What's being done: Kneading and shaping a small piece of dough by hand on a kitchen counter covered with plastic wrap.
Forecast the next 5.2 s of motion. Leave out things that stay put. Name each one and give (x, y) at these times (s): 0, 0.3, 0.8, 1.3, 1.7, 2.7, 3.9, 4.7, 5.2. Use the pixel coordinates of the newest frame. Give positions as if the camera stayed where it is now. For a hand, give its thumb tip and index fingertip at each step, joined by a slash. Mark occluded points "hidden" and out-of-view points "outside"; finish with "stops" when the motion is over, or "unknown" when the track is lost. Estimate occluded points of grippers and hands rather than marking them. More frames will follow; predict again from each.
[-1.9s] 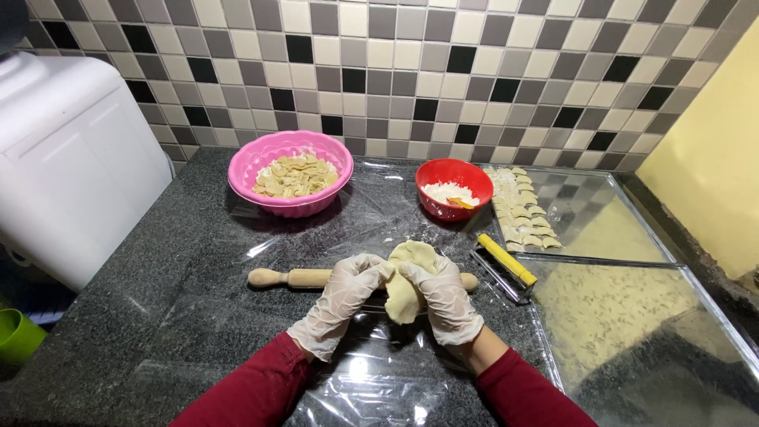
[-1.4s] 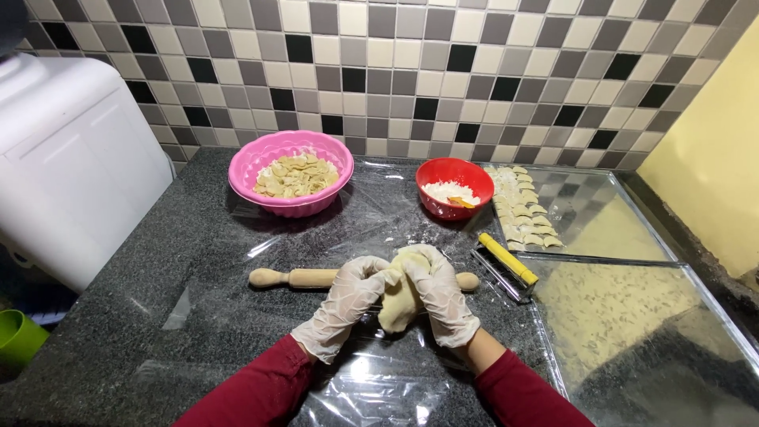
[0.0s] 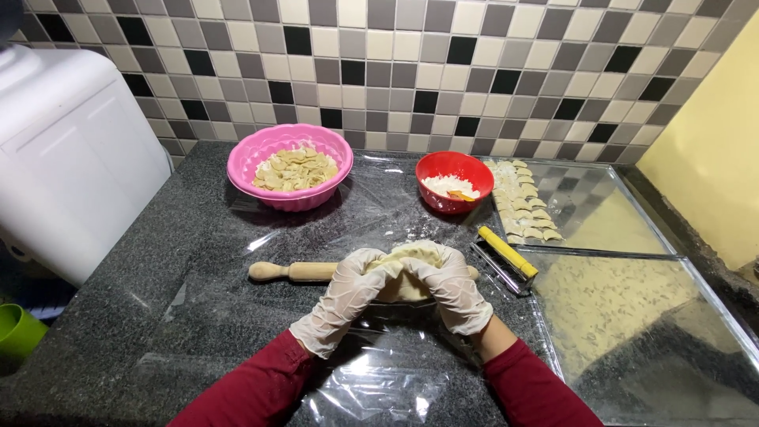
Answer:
pale piece of dough: (404, 275) (403, 277) (405, 270) (391, 281) (398, 282) (403, 299) (402, 298) (397, 287) (384, 257)
left hand: (392, 268)/(393, 266) (394, 263)/(393, 261) (384, 251)/(390, 254) (388, 255)/(385, 250) (402, 267)/(398, 268) (408, 308)/(412, 300) (406, 291)/(407, 295) (398, 278)/(397, 282) (381, 242)/(381, 240)
right hand: (390, 260)/(395, 250) (388, 257)/(390, 250) (400, 255)/(400, 246) (385, 263)/(387, 248) (393, 260)/(393, 264) (396, 261)/(399, 280) (397, 260)/(397, 275) (392, 261)/(392, 261) (394, 255)/(395, 242)

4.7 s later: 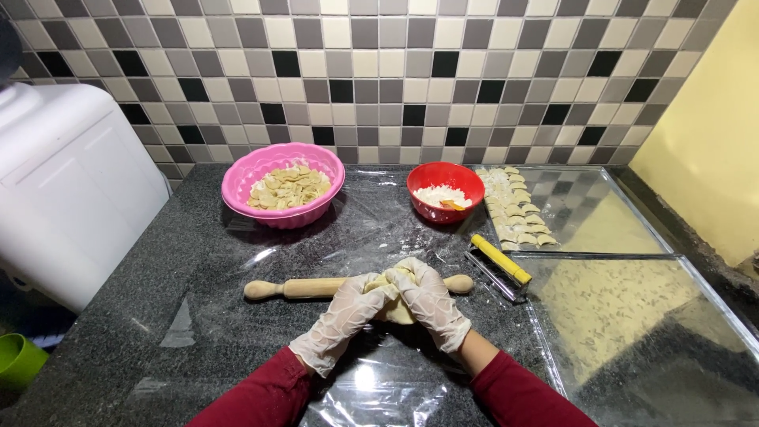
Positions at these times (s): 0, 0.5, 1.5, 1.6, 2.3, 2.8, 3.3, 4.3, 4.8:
pale piece of dough: (393, 299) (377, 269) (392, 294) (393, 296) (392, 304) (394, 293) (398, 295) (395, 304) (386, 299)
left hand: (393, 289)/(392, 294) (373, 254)/(374, 252) (390, 276)/(386, 283) (390, 275)/(384, 285) (401, 285)/(402, 281) (385, 270)/(386, 279) (381, 266)/(388, 268) (390, 280)/(392, 276) (380, 272)/(379, 261)
right hand: (386, 273)/(386, 273) (386, 267)/(388, 254) (379, 272)/(376, 268) (382, 273)/(378, 270) (388, 273)/(379, 275) (387, 267)/(395, 269) (386, 264)/(390, 256) (393, 273)/(393, 273) (378, 286)/(370, 286)

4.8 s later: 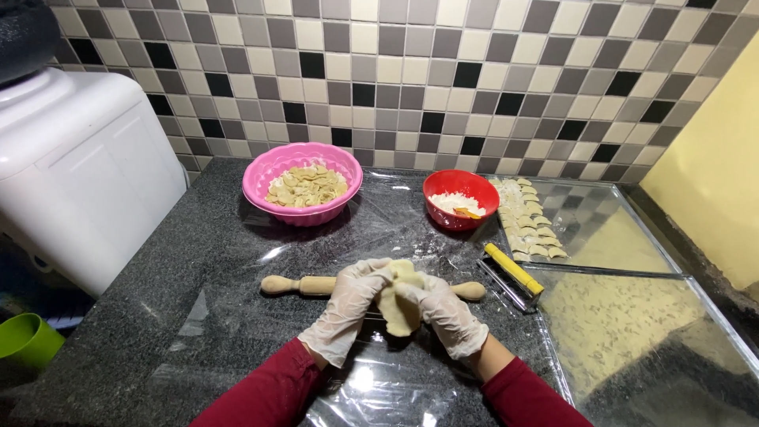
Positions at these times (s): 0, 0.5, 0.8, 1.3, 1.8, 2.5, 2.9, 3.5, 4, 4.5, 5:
pale piece of dough: (400, 300) (414, 276) (415, 275) (410, 278) (409, 284) (407, 299) (405, 301) (418, 263) (379, 309) (406, 335) (390, 306)
left hand: (394, 273)/(394, 263) (415, 293)/(411, 292) (406, 290)/(404, 290) (398, 276)/(397, 272) (392, 276)/(397, 270) (402, 275)/(402, 275) (400, 274)/(400, 276) (397, 270)/(399, 256) (342, 260)/(404, 252) (416, 291)/(424, 231) (410, 296)/(414, 245)
right hand: (395, 287)/(386, 286) (397, 268)/(401, 259) (402, 267)/(407, 258) (394, 271)/(396, 261) (404, 264)/(406, 257) (398, 270)/(397, 256) (396, 277)/(398, 262) (414, 261)/(419, 254) (438, 342)/(369, 295) (400, 277)/(405, 230) (400, 274)/(395, 260)

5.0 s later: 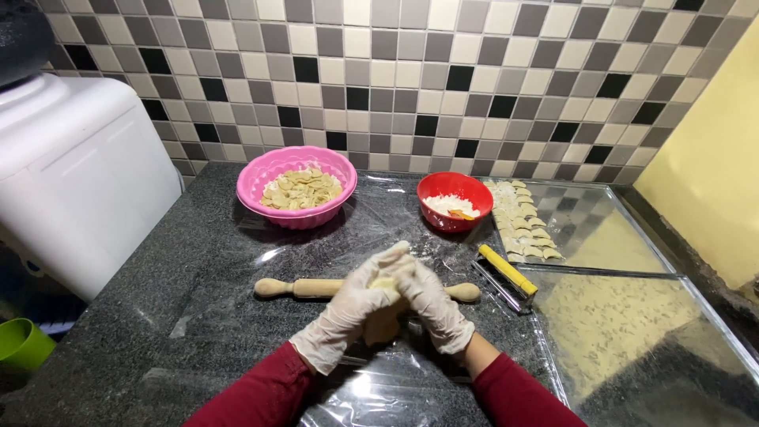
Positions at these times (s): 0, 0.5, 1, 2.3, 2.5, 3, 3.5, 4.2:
pale piece of dough: (383, 308) (410, 289) (396, 298) (392, 297) (392, 302) stops
left hand: (403, 298)/(407, 247) (396, 276)/(397, 251) (398, 279)/(397, 278) (398, 282)/(401, 288) (395, 279)/(401, 274) (394, 279)/(401, 270) (396, 278)/(403, 272) (402, 276)/(401, 280)
right hand: (394, 277)/(388, 263) (383, 279)/(377, 274) (392, 271)/(392, 270) (383, 286)/(388, 276) (385, 289)/(390, 280) (385, 286)/(389, 280) stops

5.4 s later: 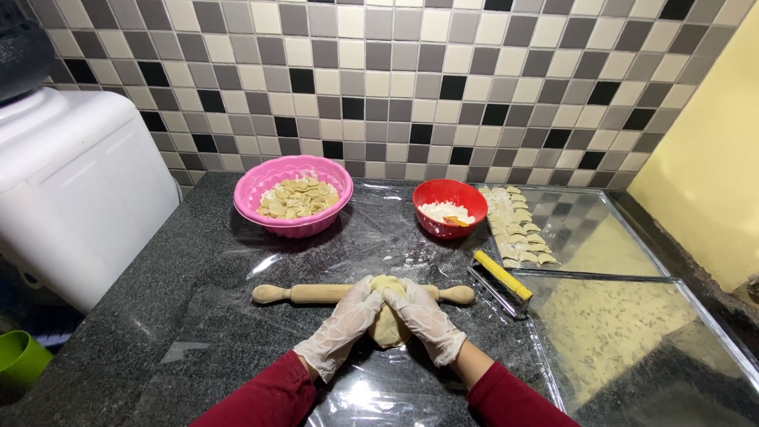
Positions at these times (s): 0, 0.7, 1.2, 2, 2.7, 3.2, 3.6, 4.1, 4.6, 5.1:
pale piece of dough: (388, 313) (390, 310) (392, 313) (397, 304) (395, 316) (396, 318) (398, 320) (398, 303) (397, 273) (401, 254)
left hand: (387, 291)/(396, 283) (387, 282)/(390, 277) (381, 277)/(380, 287) (402, 284)/(408, 285) (400, 295)/(408, 302) (403, 300)/(412, 302) (398, 296)/(406, 302) (402, 299)/(398, 298) (385, 270)/(394, 259) (393, 248)/(389, 241)
right hand: (386, 291)/(385, 293) (392, 281)/(376, 273) (407, 302)/(364, 285) (394, 273)/(392, 266) (389, 279)/(390, 269) (383, 281)/(386, 268) (380, 283)/(385, 268) (377, 280)/(384, 262) (400, 259)/(403, 252) (400, 244)/(407, 235)

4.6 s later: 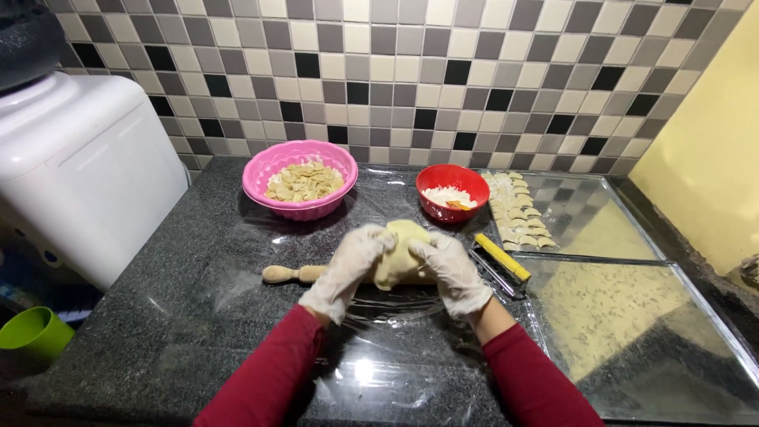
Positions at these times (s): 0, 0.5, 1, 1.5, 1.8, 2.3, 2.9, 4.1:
pale piece of dough: (400, 253) (403, 236) (406, 248) (407, 245) (404, 247) (406, 239) (410, 237) (398, 236)
left hand: (389, 250)/(397, 240) (396, 230)/(393, 223) (406, 226)/(406, 227) (399, 221)/(399, 217) (401, 224)/(398, 217) (406, 232)/(401, 228) (397, 231)/(397, 227) (384, 224)/(424, 226)
right hand: (403, 240)/(405, 233) (403, 226)/(410, 218) (403, 229)/(408, 223) (406, 221)/(411, 219) (405, 227)/(414, 220) (396, 227)/(407, 218) (396, 228)/(404, 220) (403, 229)/(398, 228)

